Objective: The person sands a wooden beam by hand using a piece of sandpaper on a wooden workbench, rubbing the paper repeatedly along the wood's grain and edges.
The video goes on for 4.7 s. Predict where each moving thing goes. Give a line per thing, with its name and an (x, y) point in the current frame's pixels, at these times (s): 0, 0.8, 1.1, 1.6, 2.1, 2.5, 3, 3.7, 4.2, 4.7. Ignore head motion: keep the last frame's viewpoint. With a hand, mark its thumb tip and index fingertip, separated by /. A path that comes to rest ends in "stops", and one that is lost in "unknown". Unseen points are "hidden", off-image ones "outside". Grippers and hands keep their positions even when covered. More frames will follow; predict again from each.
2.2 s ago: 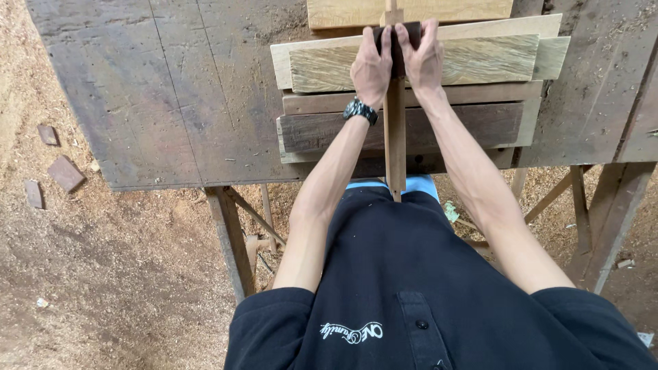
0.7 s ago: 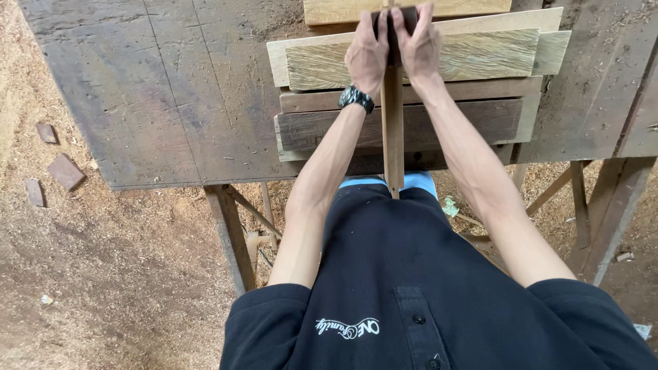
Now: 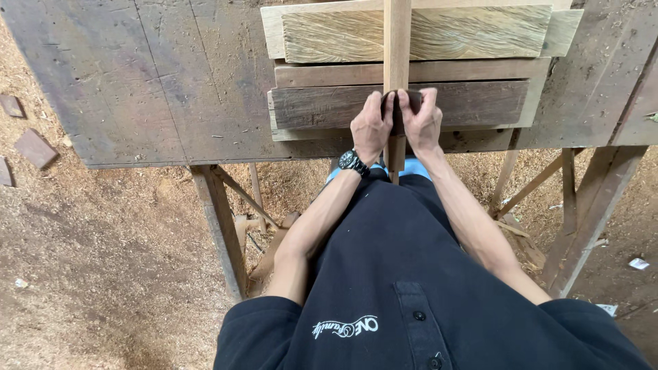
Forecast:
dark brown square scraper card: (399, 110) outside (401, 40) (399, 112) outside (402, 6) (400, 135) (403, 1) (395, 31) (399, 133)
left hand: (392, 95)/(383, 102) outside (390, 26)/(383, 30) (392, 96)/(383, 104) outside outside (395, 124)/(386, 128) outside (383, 14)/(375, 18) (394, 120)/(384, 128)
right hand: (401, 92)/(419, 95) outside (405, 21)/(422, 24) (402, 94)/(419, 97) outside outside (405, 120)/(419, 122) outside (397, 10)/(412, 11) (401, 119)/(415, 120)

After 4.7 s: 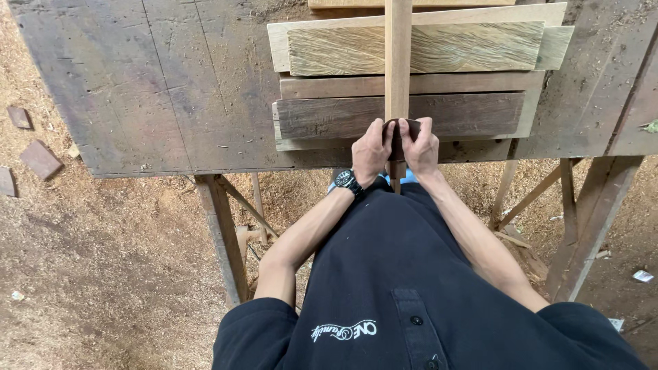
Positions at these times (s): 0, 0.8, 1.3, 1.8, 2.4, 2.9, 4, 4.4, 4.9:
dark brown square scraper card: (398, 137) outside (396, 91) (397, 108) outside (395, 116) outside (395, 72) (393, 128)
left hand: (394, 124)/(384, 132) outside (387, 78)/(379, 82) (390, 94)/(382, 100) outside (389, 102)/(379, 109) outside (385, 59)/(378, 63) (387, 115)/(379, 123)

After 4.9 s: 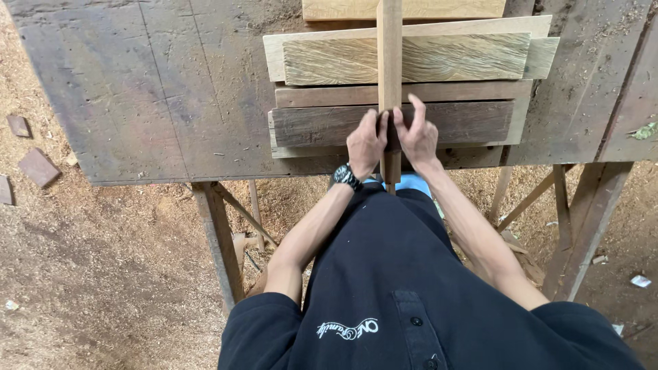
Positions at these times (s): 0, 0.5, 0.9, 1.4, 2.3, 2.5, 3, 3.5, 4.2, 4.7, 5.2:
dark brown square scraper card: (392, 127) (381, 7) (395, 32) (390, 150) (383, 7) (456, 41) (463, 160) (468, 153) (469, 154) (408, 152) (395, 135)
long wooden beam with tenon ends: (390, 92) (390, 92) (390, 92) (390, 92) (390, 92) (394, 87) (391, 85) (372, 82) (390, 91) stops
left hand: (386, 115)/(378, 122) outside (383, 17)/(375, 20) (384, 140)/(375, 144) outside (399, 65)/(364, 57) (398, 116)/(380, 91) (370, 110)/(368, 96) (396, 124)/(371, 107) (392, 135)/(382, 118) (380, 119)/(370, 114)
right hand: (396, 112)/(412, 96) outside (405, 10)/outside (397, 136)/(412, 121) outside (483, 22)/(488, 21) (485, 156)/(477, 157) (492, 147)/(485, 150) (492, 149)/(485, 152) (415, 144)/(422, 136) (394, 125)/(416, 123)

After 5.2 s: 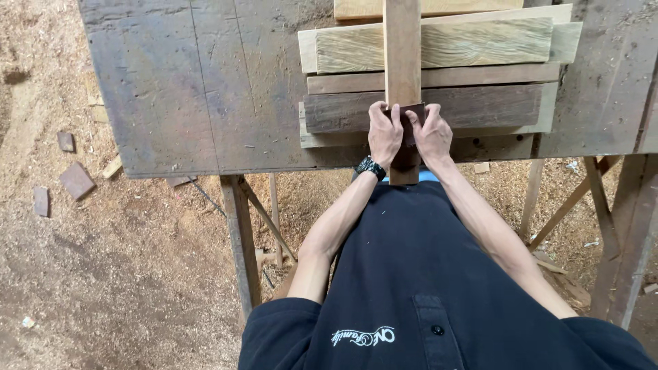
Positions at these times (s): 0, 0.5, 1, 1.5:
dark brown square scraper card: (409, 122) (408, 114) (403, 96) (395, 57)
left hand: (394, 107)/(384, 105) (397, 89)/(381, 93) (391, 73)/(379, 85) (380, 35)/(369, 42)
right hand: (408, 113)/(428, 112) (410, 103)/(424, 106) (408, 83)/(423, 82) (405, 41)/(414, 43)

